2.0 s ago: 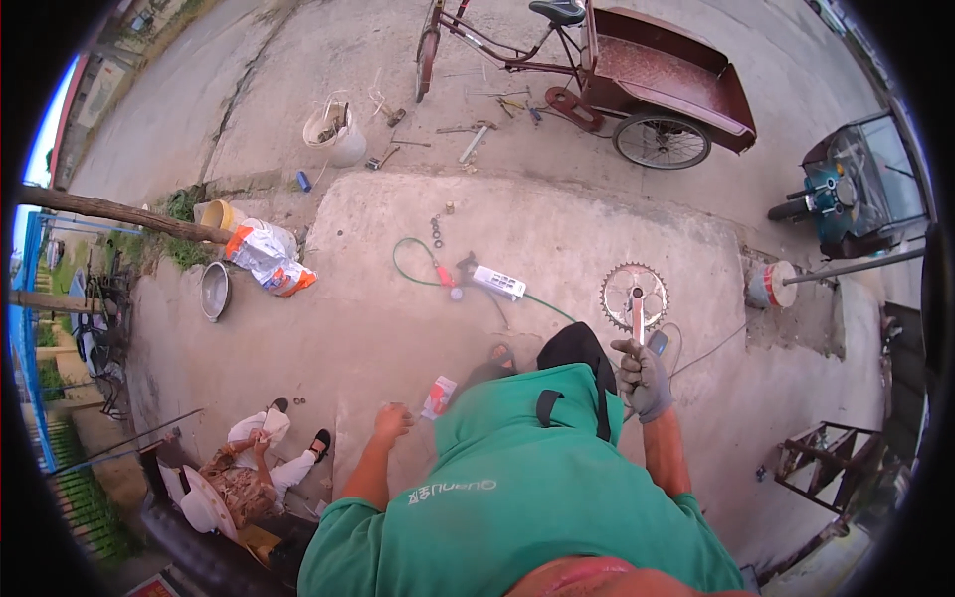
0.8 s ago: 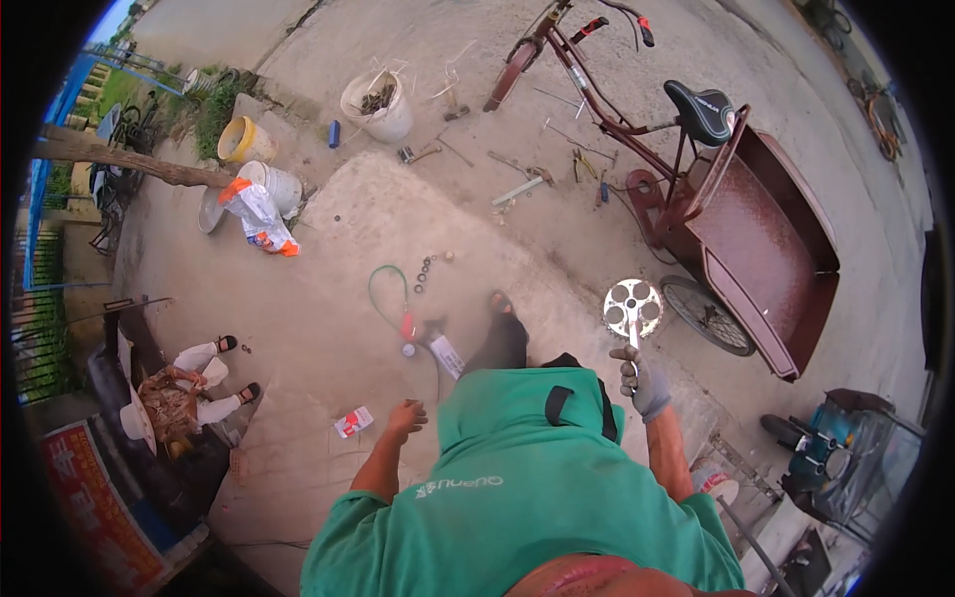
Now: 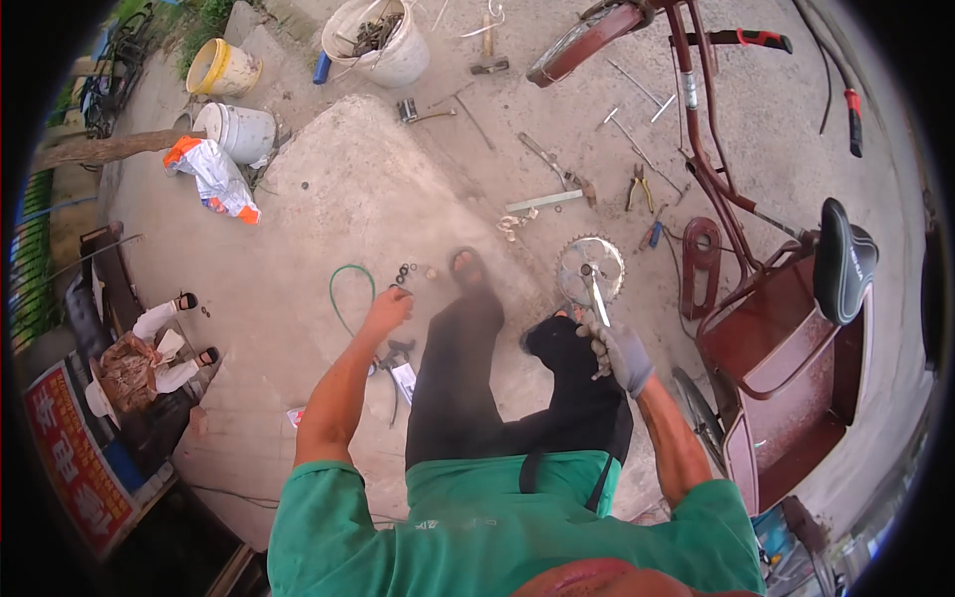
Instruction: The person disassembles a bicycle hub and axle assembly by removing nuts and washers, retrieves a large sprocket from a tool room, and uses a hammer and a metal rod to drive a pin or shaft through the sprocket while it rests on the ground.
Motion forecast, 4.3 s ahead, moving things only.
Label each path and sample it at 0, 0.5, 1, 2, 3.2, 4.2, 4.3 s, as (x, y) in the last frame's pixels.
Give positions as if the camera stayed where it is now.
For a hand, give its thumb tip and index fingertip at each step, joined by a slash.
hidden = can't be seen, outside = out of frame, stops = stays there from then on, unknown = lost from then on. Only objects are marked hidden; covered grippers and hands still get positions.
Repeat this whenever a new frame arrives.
chrome crank arm with sprocket: (591, 276) (548, 200) (537, 188) (528, 191) (525, 179) (514, 187) (513, 187)
dark T-handle socket wrench: (472, 115) (472, 115) (482, 153) (486, 188) (447, 205) (472, 199) (471, 199)
left hand: (412, 299)/(411, 298) (499, 160)/(495, 148) (488, 204)/(487, 199) (470, 162)/(465, 160) (420, 218)/(425, 220) (450, 207)/(451, 203) (451, 206)/(452, 202)
right hand: (596, 326)/(583, 336) (558, 229)/(552, 239) (545, 210)/(541, 220) (536, 201)/(544, 212) (553, 191)/(544, 194) (532, 202)/(536, 212) (531, 203)/(536, 214)

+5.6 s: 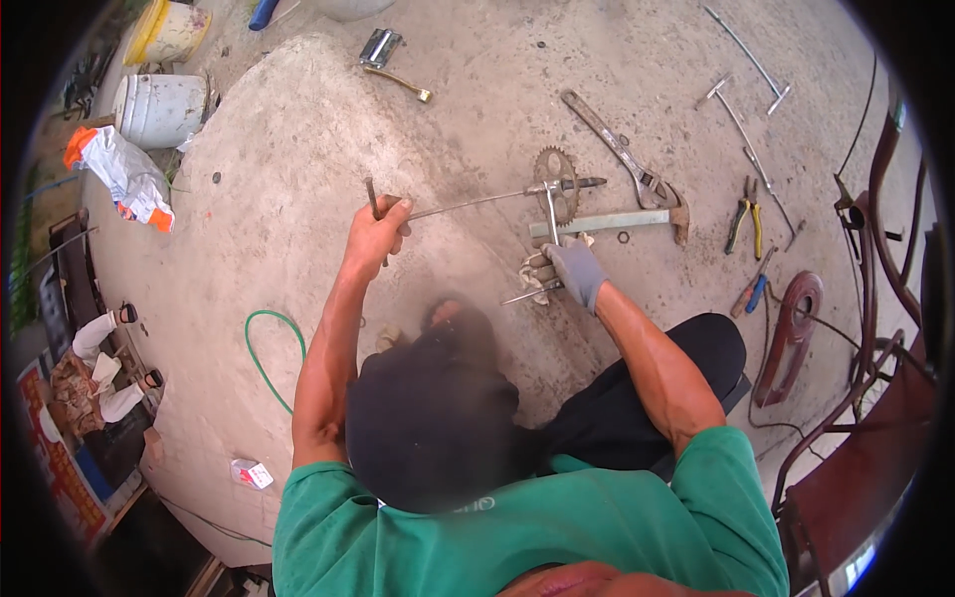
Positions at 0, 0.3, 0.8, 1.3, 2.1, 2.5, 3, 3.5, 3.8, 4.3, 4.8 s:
chrome crank arm with sprocket: (554, 191) (554, 190) (561, 172) (591, 183) (592, 193) (574, 195) (579, 190) (573, 191) (583, 186) (561, 195) (563, 196)
dark T-handle socket wrench: (451, 206) (447, 206) (436, 158) (496, 108) (490, 119) (479, 123) (493, 100) (475, 64) (482, 80) stops
left hand: (404, 200)/(406, 216) (368, 197)/(394, 218) (388, 174)/(413, 142) (543, 129)/(535, 110) (534, 164)/(533, 151) (505, 139)/(498, 124) (506, 140)/(491, 122) (504, 125)/(500, 113) (534, 158)/(533, 150) (544, 195)/(532, 187) (546, 202)/(541, 191)
right hand: (541, 244)/(535, 252) (543, 241)/(546, 251) (560, 235)/(552, 249) (577, 249)/(557, 251) (579, 260)/(561, 258) (574, 263)/(555, 267) (571, 261)/(561, 268) (570, 267)/(565, 275) (577, 268)/(573, 276) (566, 269)/(569, 278) (568, 269)/(559, 273)

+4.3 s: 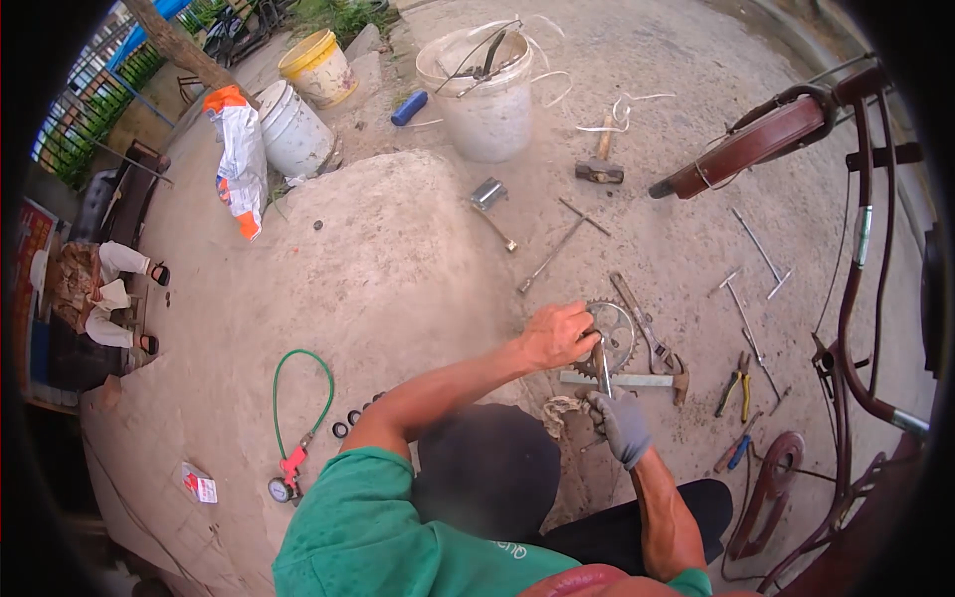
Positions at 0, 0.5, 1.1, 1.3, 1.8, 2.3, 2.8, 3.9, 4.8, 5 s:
right hand: (593, 396)/(593, 404) (595, 398)/(586, 401) (597, 394)/(582, 400) stops

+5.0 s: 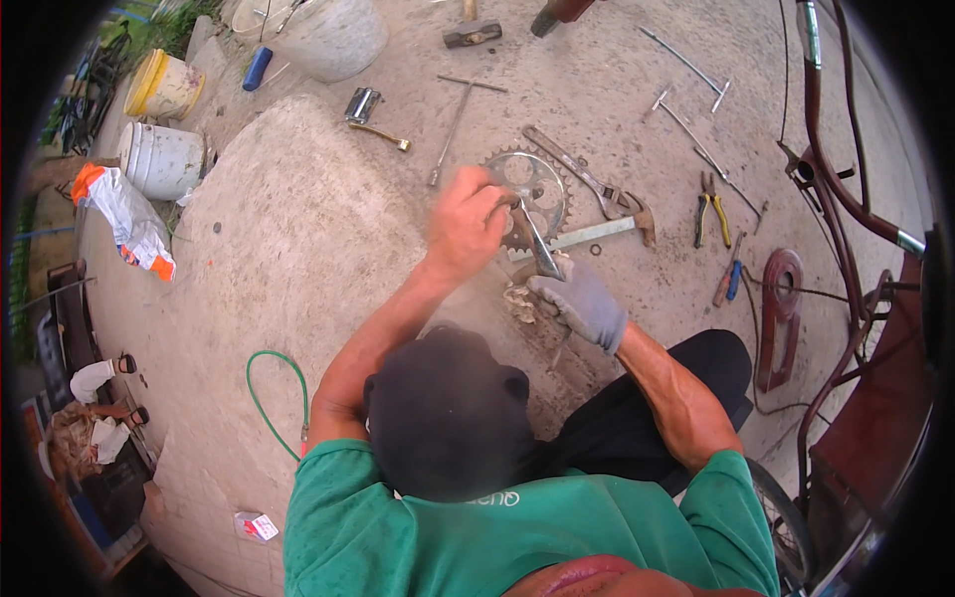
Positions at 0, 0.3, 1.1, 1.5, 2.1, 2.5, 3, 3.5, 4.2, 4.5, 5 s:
chrome crank arm with sprocket: (525, 203) (521, 202) (524, 201) (524, 199) (525, 200) (525, 200) (530, 193) (664, 182) (704, 176) (719, 160) (685, 146)
claw hammer with pale green handle: (592, 231) (592, 231) (592, 231) (592, 231) (592, 231) (592, 231) (592, 231) (590, 235) (600, 239) (585, 224) (615, 150)
left hand: (508, 208)/(505, 196) (503, 206)/(503, 194) (500, 203)/(500, 190) (502, 204)/(501, 191) (506, 206)/(501, 194) (491, 201)/(489, 185) (471, 216)/(466, 198) (534, 250)/(534, 232) (557, 280)/(549, 274) (515, 292)/(524, 274) (550, 200)/(537, 187)
right hand: (533, 284)/(521, 283) (531, 283)/(519, 283) (533, 283)/(521, 280) (533, 285)/(520, 282) (534, 282)/(528, 278) (534, 282)/(524, 280) (548, 275)/(529, 277) (667, 252)/(643, 255) (699, 241)/(672, 240) (709, 225)/(684, 219) (674, 205)/(645, 201)

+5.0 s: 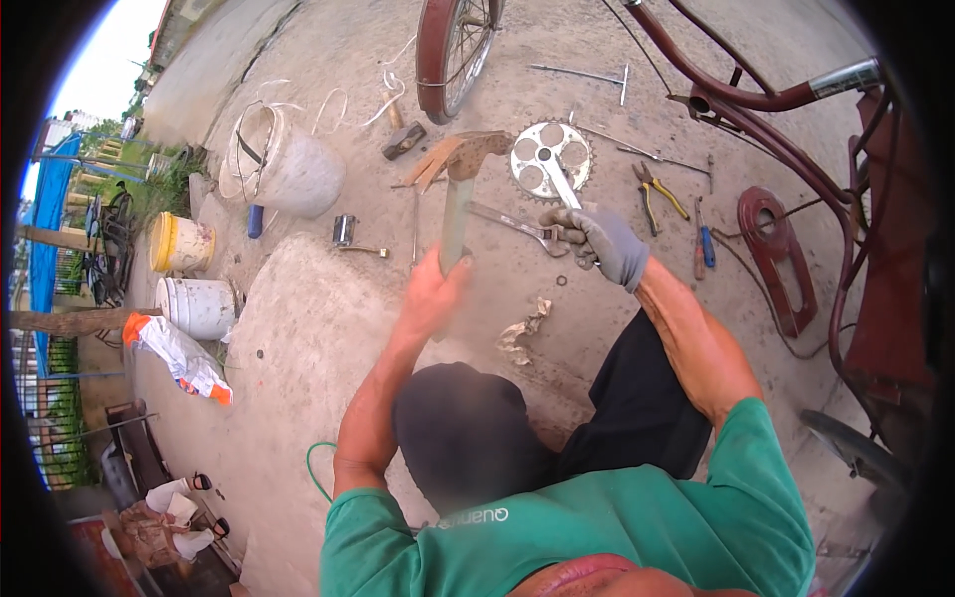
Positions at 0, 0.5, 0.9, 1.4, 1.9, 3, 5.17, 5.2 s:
chrome crank arm with sprocket: (551, 163) (550, 170) (545, 173) (526, 168) (535, 183) (521, 196) (497, 219) (493, 219)
claw hammer with pale green handle: (457, 209) (370, 145) (474, 210) (407, 190) (204, 210) (392, 186) (457, 326) (457, 326)
left hand: (462, 260)/(454, 254) (389, 226)/(405, 215) (470, 257)/(461, 266) (421, 252)/(415, 252) (304, 247)/(323, 233) (407, 251)/(403, 259) (460, 254)/(457, 239) (462, 246)/(460, 231)
right hand: (563, 215)/(543, 224) (559, 219)/(543, 230) (561, 224)/(544, 237) (550, 227)/(533, 240) (551, 233)/(536, 248) (540, 252)/(530, 268) (531, 289)/(532, 301) (529, 291)/(530, 302)

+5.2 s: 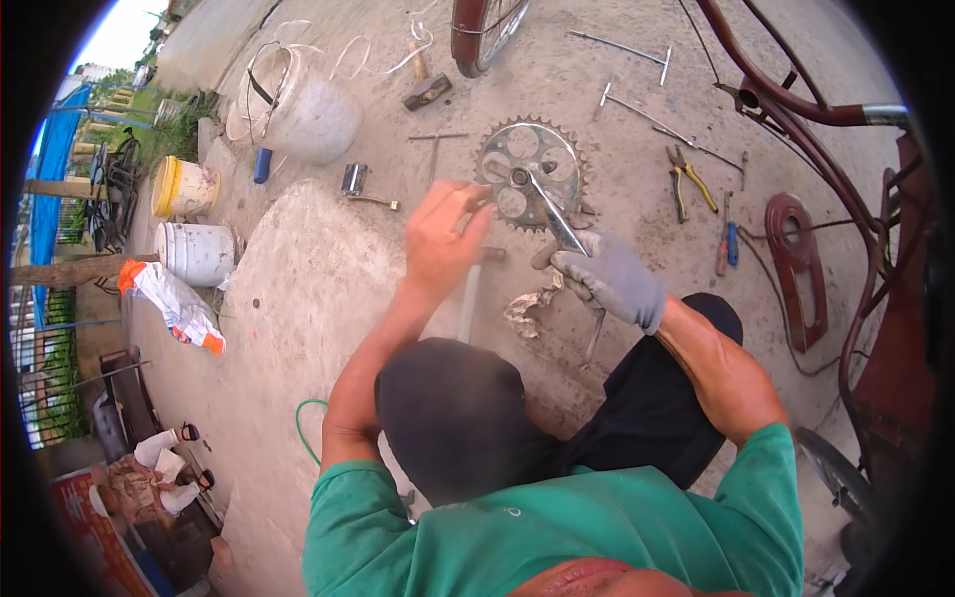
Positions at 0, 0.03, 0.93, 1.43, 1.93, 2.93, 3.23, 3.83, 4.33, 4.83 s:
chrome crank arm with sprocket: (531, 179) (527, 179) (536, 186) (558, 179) (540, 184) (543, 175) (537, 191) (530, 199) (568, 163) (569, 148)
dark T-handle socket wrench: (434, 160) (434, 160) (434, 160) (434, 160) (415, 170) (333, 230) (376, 187) (412, 190) (445, 145) (429, 157)
left hand: (485, 213)/(483, 196) (489, 205)/(488, 188) (517, 194)/(511, 189) (398, 184)/(399, 183) (436, 229)/(430, 224) (300, 189)/(338, 166) (233, 171)/(288, 121) (262, 164)/(321, 90) (391, 116)/(359, 148) (330, 129)/(404, 150)
right hand: (560, 261)/(558, 274) (558, 262)/(556, 274) (561, 270)/(569, 275) (576, 247)/(566, 258) (570, 259)/(555, 270) (563, 244)/(550, 255) (564, 255)/(549, 269) (558, 266)/(547, 278) (580, 236)/(571, 242) (580, 223)/(588, 235)

